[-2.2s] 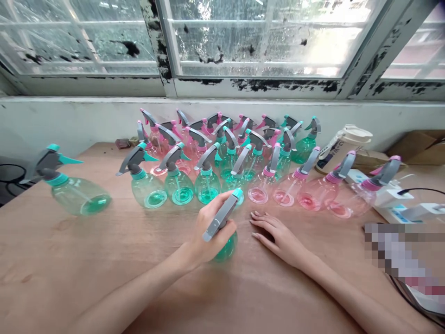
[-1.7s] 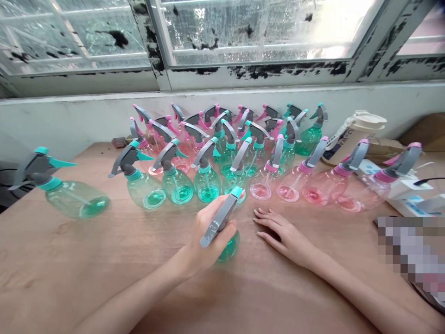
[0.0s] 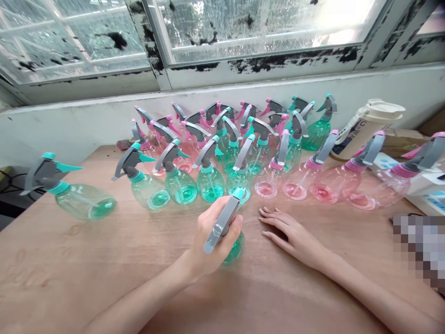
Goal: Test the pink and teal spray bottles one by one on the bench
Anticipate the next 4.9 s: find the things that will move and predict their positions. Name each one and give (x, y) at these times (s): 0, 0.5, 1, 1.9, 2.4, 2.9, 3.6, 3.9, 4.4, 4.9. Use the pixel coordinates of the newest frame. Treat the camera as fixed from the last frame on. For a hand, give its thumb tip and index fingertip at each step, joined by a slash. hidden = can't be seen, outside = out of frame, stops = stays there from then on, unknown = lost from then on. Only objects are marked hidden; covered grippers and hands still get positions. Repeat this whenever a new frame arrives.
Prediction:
teal spray bottle with grey head: (229, 233) (229, 233) (230, 232) (191, 238) (104, 215) (108, 203) (113, 187) stops
teal spray bottle with grey head: (145, 184) (145, 184) (145, 184) (145, 184) (145, 184) (145, 184) (146, 190) (146, 227) (254, 248) (267, 247)
left hand: (241, 217)/(245, 207) (241, 218)/(244, 206) (245, 212)/(243, 214) (193, 237)/(193, 226) (95, 207)/(92, 207) unknown

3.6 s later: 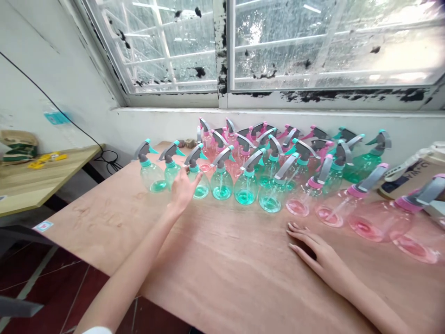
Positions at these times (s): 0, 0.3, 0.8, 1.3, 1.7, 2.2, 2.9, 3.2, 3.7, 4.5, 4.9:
teal spray bottle with grey head: (197, 176) (196, 202) (284, 241) (299, 239) (285, 226) (283, 222) (281, 221) (282, 221) stops
left hand: (200, 173)/(191, 168) (201, 200)/(190, 195) (299, 256)/(282, 223) (328, 249)/(329, 210) (295, 221)/(308, 208) (300, 213)/(299, 209) (297, 211)/(301, 201) (297, 210)/(301, 202) (305, 208)/(300, 211) (302, 210)/(300, 207) (303, 209)/(303, 205)
right hand: (294, 248)/(287, 233) (294, 247)/(286, 233) (295, 243)/(286, 231) (295, 242)/(286, 231) (295, 243)/(286, 229) (295, 243)/(287, 228) (300, 242)/(295, 224) (299, 242)/(294, 225) (299, 242)/(293, 224) (300, 241)/(297, 223) (299, 241)/(297, 223)

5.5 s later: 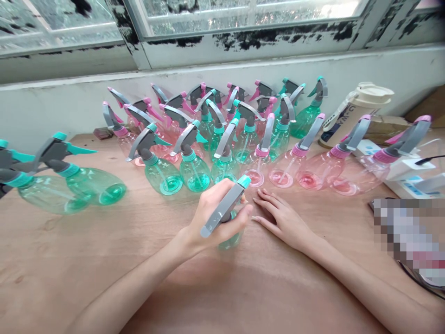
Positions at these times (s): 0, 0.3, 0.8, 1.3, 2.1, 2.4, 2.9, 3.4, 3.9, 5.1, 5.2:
teal spray bottle with grey head: (227, 220) (228, 220) (229, 219) (229, 220) (229, 221) (229, 221) (229, 221) (229, 220) (210, 220) (124, 180) (123, 178)
left hand: (250, 208)/(246, 205) (240, 209)/(248, 197) (238, 211)/(246, 201) (237, 210)/(253, 194) (237, 210)/(249, 198) (237, 210)/(247, 199) (238, 211)/(250, 200) (241, 210)/(249, 203) (222, 219)/(221, 210) (122, 177)/(105, 167) (108, 191)/(85, 180)

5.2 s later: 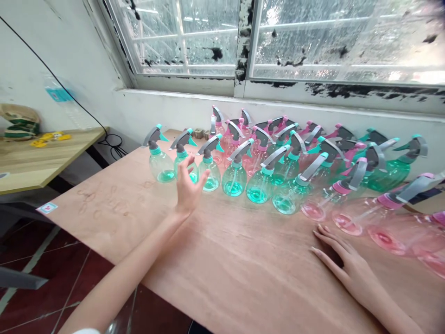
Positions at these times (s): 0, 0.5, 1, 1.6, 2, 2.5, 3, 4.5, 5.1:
teal spray bottle with grey head: (235, 173) (235, 171) (239, 215) (281, 239) (290, 229) (294, 222) stops
left hand: (209, 171)/(199, 158) (243, 172)/(233, 160) (250, 222)/(237, 207) (309, 245)/(305, 203) (315, 223)/(320, 208) (320, 213)/(325, 208) (315, 214)/(327, 198) (319, 212)/(325, 198) (316, 214)/(326, 207)

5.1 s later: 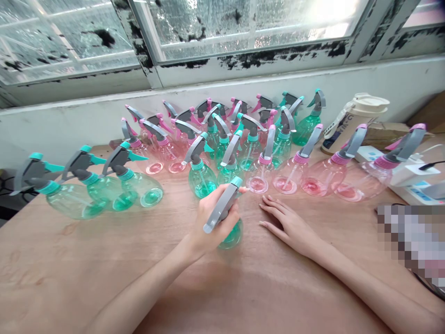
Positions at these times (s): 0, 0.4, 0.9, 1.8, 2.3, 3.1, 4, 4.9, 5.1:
teal spray bottle with grey head: (227, 219) (227, 221) (228, 219) (227, 221) (229, 219) (229, 219) (227, 221) (170, 183) (170, 178)
left hand: (237, 206)/(245, 195) (235, 208)/(244, 192) (238, 204)/(242, 190) (241, 200)/(239, 207) (239, 202)/(244, 186) (240, 203)/(245, 192) (237, 214)/(232, 201) (174, 173)/(168, 175) (176, 173)/(162, 167)

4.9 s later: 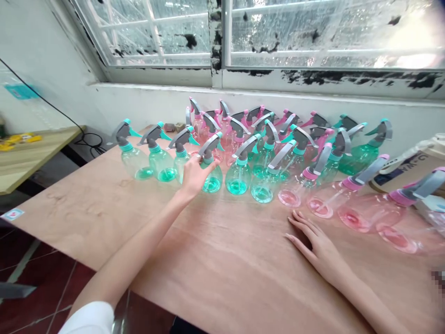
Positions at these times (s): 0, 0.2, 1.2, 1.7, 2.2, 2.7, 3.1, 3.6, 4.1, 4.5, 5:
teal spray bottle with grey head: (238, 171) (238, 171) (237, 175) (239, 217) (250, 224) (259, 221) (263, 218) stops
left hand: (218, 160)/(211, 160) (220, 160)/(209, 152) (244, 174)/(235, 162) (250, 222)/(245, 201) (266, 222)/(270, 196) (280, 219)/(297, 206) (277, 214)/(295, 203) (278, 211)/(292, 194) (286, 208)/(291, 191) (284, 208)/(294, 189) (287, 205)/(292, 192)

